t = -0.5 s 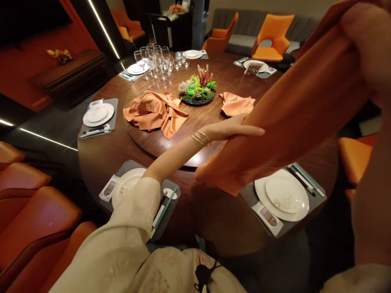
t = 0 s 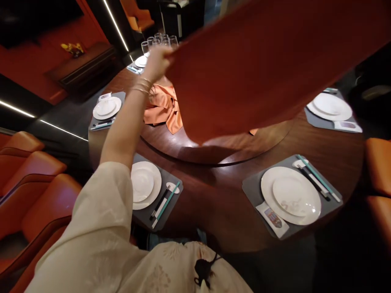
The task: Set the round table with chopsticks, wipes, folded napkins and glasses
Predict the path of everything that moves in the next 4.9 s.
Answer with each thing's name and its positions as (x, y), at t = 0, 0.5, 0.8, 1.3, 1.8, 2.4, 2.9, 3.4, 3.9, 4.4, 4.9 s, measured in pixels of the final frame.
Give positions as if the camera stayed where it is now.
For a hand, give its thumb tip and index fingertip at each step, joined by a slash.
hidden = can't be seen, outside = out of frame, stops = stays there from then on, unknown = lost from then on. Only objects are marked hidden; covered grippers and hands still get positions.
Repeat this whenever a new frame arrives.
orange cloth napkin: (257, 69) (215, 132) (201, 144) (192, 143) (191, 141) (211, 150) (222, 162) (224, 163) (222, 163) (218, 167) (227, 165)
left hand: (168, 61)/(168, 67) (157, 139)/(164, 138) (152, 152)/(156, 151) (160, 139)/(161, 137) (165, 145)/(164, 147) (187, 121)/(186, 121) (233, 146)/(236, 143) (237, 147)/(237, 146) (239, 150)/(231, 154) (227, 150)/(229, 151) (239, 149)/(234, 151)

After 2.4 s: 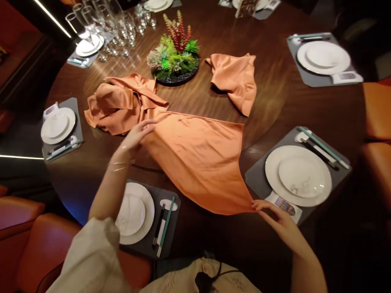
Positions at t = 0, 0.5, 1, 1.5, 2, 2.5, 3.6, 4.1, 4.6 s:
orange cloth napkin: (202, 159) (218, 160) (220, 162) (219, 167) (215, 169) (228, 179) outside (106, 180) (157, 125)
left hand: (158, 127)/(159, 124) (226, 136)/(229, 131) (231, 137)/(231, 134) (236, 145)/(227, 152) (221, 146)/(223, 146) (239, 156)/(232, 157) unknown
right hand: (258, 210)/(255, 211) (254, 209)/(252, 209) (254, 174)/(250, 168) (233, 152)/(229, 152) (215, 167)/(212, 165) (242, 161)/(238, 164) (277, 281)/(269, 264) (265, 124)/(259, 112) (252, 90)/(247, 91)

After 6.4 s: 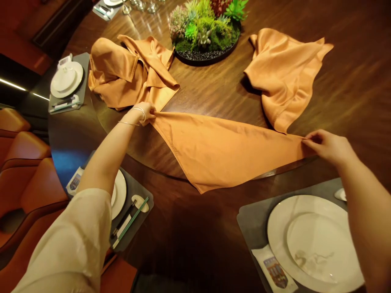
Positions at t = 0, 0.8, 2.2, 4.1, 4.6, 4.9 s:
orange cloth napkin: (217, 148) (209, 157) (206, 157) (193, 59) (207, 139) (207, 140)
right hand: (302, 144)/(304, 140) (303, 158)/(300, 161) (273, 147)/(276, 141) unknown

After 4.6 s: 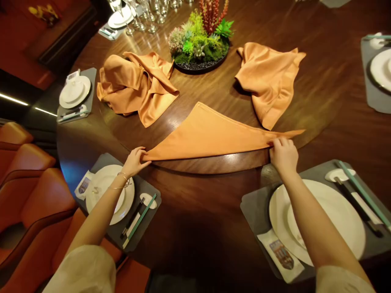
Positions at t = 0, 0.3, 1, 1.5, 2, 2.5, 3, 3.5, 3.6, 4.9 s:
orange cloth napkin: (208, 136) (208, 136) (196, 140) (206, 140) (195, 142) (191, 139) stops
left hand: (147, 159)/(146, 155) (145, 159)/(142, 161) (140, 162)/(140, 164) (154, 159)/(158, 158) (157, 159)/(160, 157) (160, 161)/(162, 157) (161, 159)/(164, 156) (160, 158)/(164, 156) (161, 158)/(164, 156) (164, 160)/(169, 158)
right hand: (271, 147)/(267, 144) (271, 149)/(276, 140) (149, 166)/(148, 162) (162, 160)/(166, 159) (156, 163)/(157, 160) (158, 163)/(158, 161) (157, 161)/(159, 160) (160, 159)/(163, 159) (159, 160)/(162, 159) (164, 162)/(167, 160)

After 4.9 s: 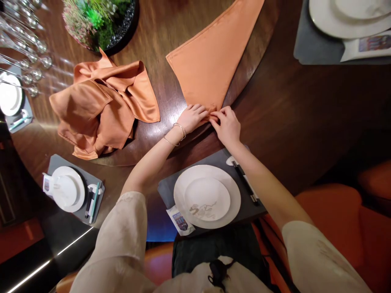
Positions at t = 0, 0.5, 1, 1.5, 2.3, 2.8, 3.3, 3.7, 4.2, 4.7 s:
orange cloth napkin: (211, 61) (211, 58) (212, 57) (212, 59) (208, 78) (206, 78) (204, 73) (207, 68) (210, 68) (211, 73)
left hand: (208, 120)/(208, 117) (213, 115)/(214, 111) (214, 111)/(216, 105) (216, 112)/(214, 109) (168, 75)/(167, 76) (188, 95)/(188, 93) (207, 119)/(208, 118) (210, 115)/(213, 108) (215, 115)/(213, 109) (216, 111)/(215, 107)
right hand: (212, 119)/(210, 116) (217, 112)/(215, 111) (217, 109)/(217, 107) (216, 114)/(216, 111) (214, 123)/(213, 121) (214, 123)/(213, 121) (212, 116)/(212, 116) (215, 113)/(215, 110) (218, 116)/(217, 110) (219, 112)/(219, 105)

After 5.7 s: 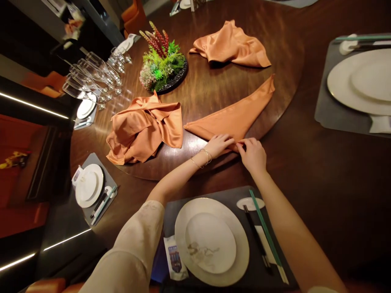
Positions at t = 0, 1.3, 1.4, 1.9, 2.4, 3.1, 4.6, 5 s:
orange cloth napkin: (231, 120) (221, 128) (220, 127) (217, 131) (213, 131) (214, 146) (202, 146) (202, 159)
left hand: (231, 149)/(234, 143) (232, 146)/(231, 137) (230, 146)/(230, 137) (228, 144)/(224, 138) (223, 141)/(220, 135) (226, 152)/(222, 144) (225, 142)/(221, 134) (222, 167)/(221, 164)
right hand: (238, 145)/(237, 144) (235, 145)/(233, 139) (233, 143)/(232, 139) (231, 141)/(229, 136) (225, 139)/(222, 132) (228, 151)/(225, 142) (227, 142)/(220, 134) (220, 166)/(215, 158)

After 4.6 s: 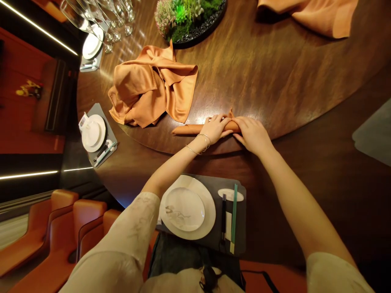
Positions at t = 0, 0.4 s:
orange cloth napkin: (205, 128) (199, 142)
left hand: (230, 131)/(230, 121) (216, 155)/(217, 152)
right hand: (232, 132)/(229, 120) (215, 154)/(214, 144)

